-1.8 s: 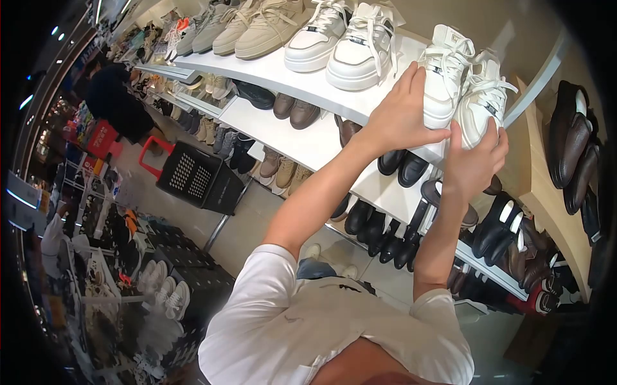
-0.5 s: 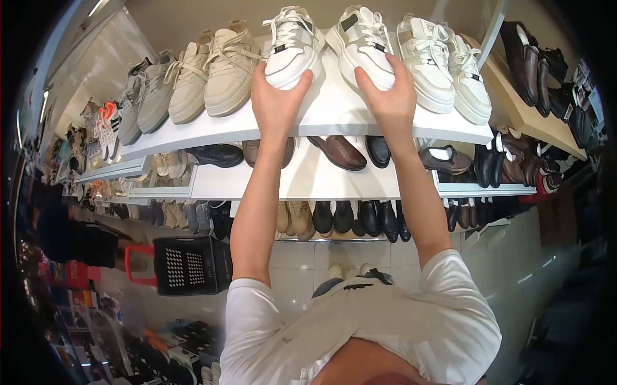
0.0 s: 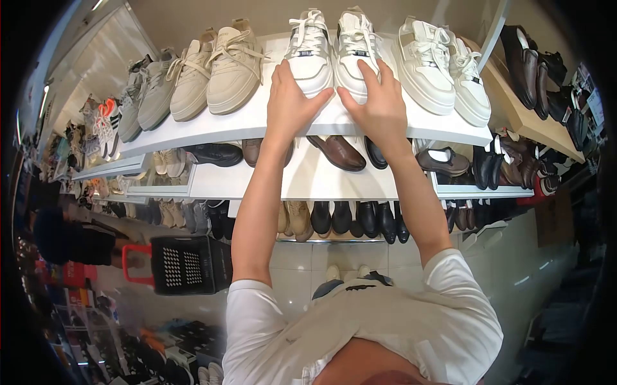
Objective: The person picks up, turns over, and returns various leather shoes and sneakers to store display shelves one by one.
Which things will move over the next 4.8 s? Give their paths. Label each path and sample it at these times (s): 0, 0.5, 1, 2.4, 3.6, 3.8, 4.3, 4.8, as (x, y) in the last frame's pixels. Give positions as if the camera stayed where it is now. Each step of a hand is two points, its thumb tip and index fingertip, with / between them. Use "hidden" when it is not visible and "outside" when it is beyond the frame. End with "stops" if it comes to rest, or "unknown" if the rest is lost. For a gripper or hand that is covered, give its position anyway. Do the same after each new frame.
beige lace-up sneaker: (193, 80) (193, 80) (193, 80) (184, 170) (195, 192) (199, 191) (160, 122) (207, 70)
left hand: (330, 90)/(286, 60) (327, 92)/(281, 65) (322, 96)/(287, 69) (192, 228)/(150, 229) (138, 275)/(124, 192) (214, 269)/(173, 206) (143, 152)/(151, 134) (188, 73)/(198, 79)
right hand: (345, 91)/(364, 63) (348, 84)/(379, 47) (345, 87)/(362, 61) (167, 231)/(175, 192) (196, 242)/(203, 190) (185, 236)/(210, 186) (199, 237)/(207, 206) (299, 265)/(305, 262)

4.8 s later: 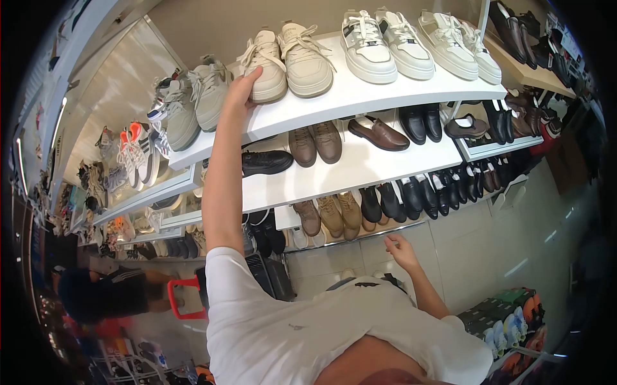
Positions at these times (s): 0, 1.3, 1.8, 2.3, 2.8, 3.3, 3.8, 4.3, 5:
beige lace-up sneaker: (306, 62) (293, 53) (294, 53) (305, 57) (305, 57) (305, 57) hidden hidden hidden
black leather loafer: (496, 122) (496, 122) (496, 122) (496, 122) (496, 122) (496, 122) (496, 122) (495, 119) (520, 129)
left hand: (258, 65)/(261, 75) (275, 81)/(249, 63) (279, 85)/(251, 65) (293, 119)/(277, 106) (363, 290)/(356, 293) (422, 250)/(417, 253) (484, 182)/(480, 184) (499, 183)/(495, 187) (531, 142)/(516, 138)
right hand: (386, 240)/(387, 238) (290, 86)/(300, 59) (294, 87)/(304, 61) (375, 173)/(385, 153) (453, 323)/(454, 325) (476, 289)/(474, 294) (507, 164)/(507, 167) (495, 137)/(504, 133) (530, 157)/(521, 148)

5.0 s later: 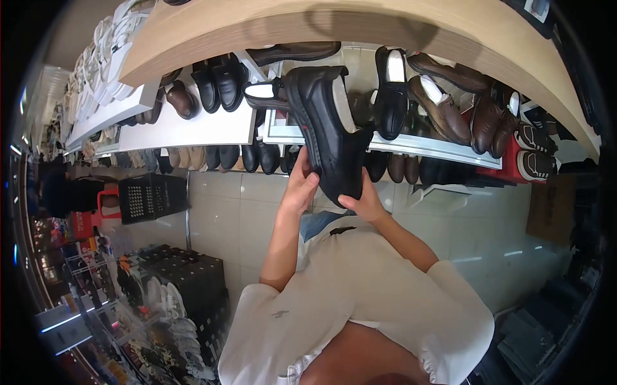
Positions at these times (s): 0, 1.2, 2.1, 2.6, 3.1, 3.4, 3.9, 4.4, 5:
black leather loafer: (330, 133) (320, 154) (324, 207) (324, 206) (315, 176) (314, 167) (314, 158) (324, 164) (329, 166)
left hand: (313, 175)/(319, 147) (328, 174)/(315, 147) (304, 179)/(363, 196) (306, 178)/(362, 194) (292, 180)/(315, 172) (300, 185)/(319, 172) (323, 166)/(301, 146) (335, 176)/(307, 149) (326, 184)/(312, 145)
right hand: (338, 196)/(348, 165) (332, 163)/(339, 139) (359, 118)/(339, 137) (354, 114)/(339, 132) (334, 191)/(325, 141) (334, 195)/(328, 135) (325, 203)/(332, 137) (328, 160)/(331, 134) (337, 152)/(335, 134)

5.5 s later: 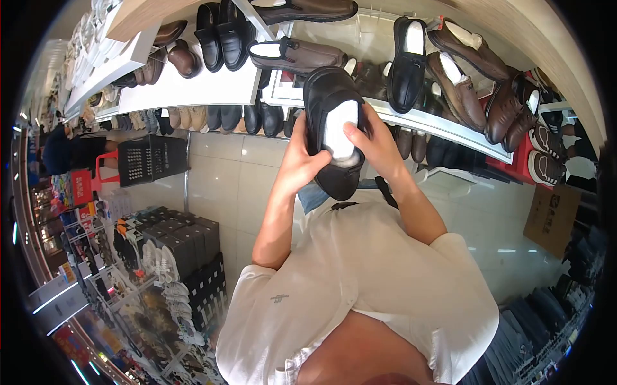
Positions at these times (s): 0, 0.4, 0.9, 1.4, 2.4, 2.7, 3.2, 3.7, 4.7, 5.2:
black leather loafer: (335, 133) (338, 140) (337, 140) (336, 139) (334, 137) (340, 138) (343, 138) (333, 119) (371, 57) (372, 54)
left hand: (331, 153)/(317, 110) (331, 152)/(319, 113) (327, 152)/(315, 113) (324, 150)/(319, 112) (333, 129)/(322, 114) (335, 127)/(324, 113) (342, 129)/(330, 111) (327, 102)/(318, 93) (309, 159)/(307, 154) (317, 162)/(317, 159)
right hand: (346, 125)/(352, 97) (340, 122)/(356, 93) (337, 134)/(355, 92) (343, 137)/(356, 93) (338, 128)/(355, 91) (341, 127)/(356, 93) (345, 120)/(362, 92) (348, 165)/(355, 142) (366, 91)/(362, 96) (426, 103)/(429, 111)

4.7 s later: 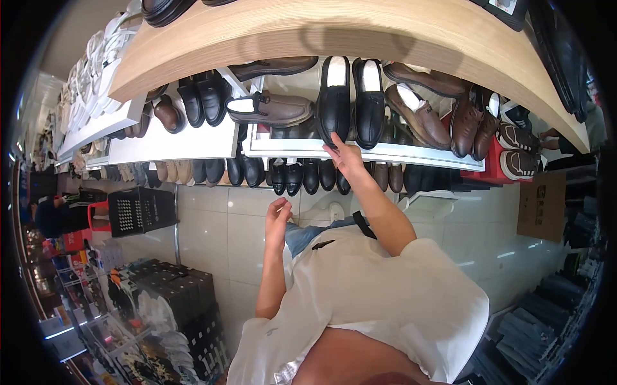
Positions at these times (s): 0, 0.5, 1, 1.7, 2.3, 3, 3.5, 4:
brown stitched leather loafer: (418, 116) (418, 116) (418, 113) (302, 205) (297, 204) (379, 185) (389, 195) (407, 187)
left hand: (288, 204)/(286, 199) (296, 205)/(296, 203) (311, 206)/(311, 204) (288, 210)/(304, 198) (274, 212)/(296, 195) (399, 211)/(376, 180) (370, 221)/(387, 187) (420, 189)/(398, 177)
right hand: (333, 134)/(331, 139) (388, 135)/(392, 142) (415, 133)/(437, 120) (302, 239)/(325, 208) (313, 257)/(330, 225) (407, 231)/(403, 216) (422, 254)/(426, 239) (439, 224)/(432, 218)

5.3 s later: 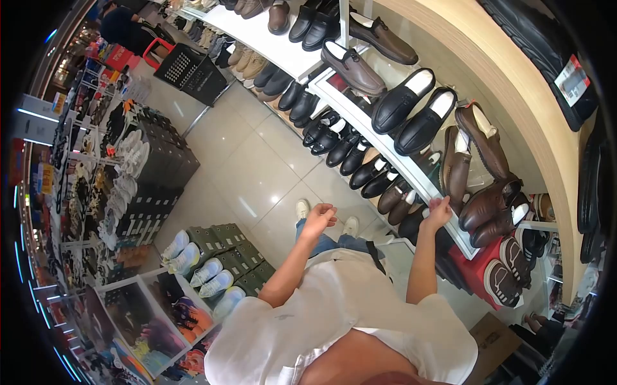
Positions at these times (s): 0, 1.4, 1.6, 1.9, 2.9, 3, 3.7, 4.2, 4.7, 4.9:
reddish-brown leather loafer: (279, 17) (279, 17) (276, 19) (261, 25) (178, 41) (180, 42) (182, 48) (170, 45) (177, 44) (180, 44)
white foam shoe insert: hidden (264, 1) outside (246, 3) (162, 28) (160, 27) (160, 24) (152, 15) (157, 18) (155, 19)
left hand: (333, 208)/(332, 207) (193, 111)/(201, 113) (196, 91)/(203, 94) (203, 70)/(211, 74) (169, 45)/(181, 42) (170, 45)/(182, 42) (171, 42)/(186, 43) (159, 42)/(178, 35) (165, 44)/(180, 40) (167, 43)/(184, 40)
right hand: (446, 197)/(439, 199) (273, 32)/(279, 46) (277, 17)/(280, 24) (259, 31)/(261, 36) (172, 37)/(180, 30) (173, 42)/(181, 32) (175, 34)/(186, 30) (168, 22)/(179, 17) (171, 27)/(185, 20) (168, 31)/(182, 22)

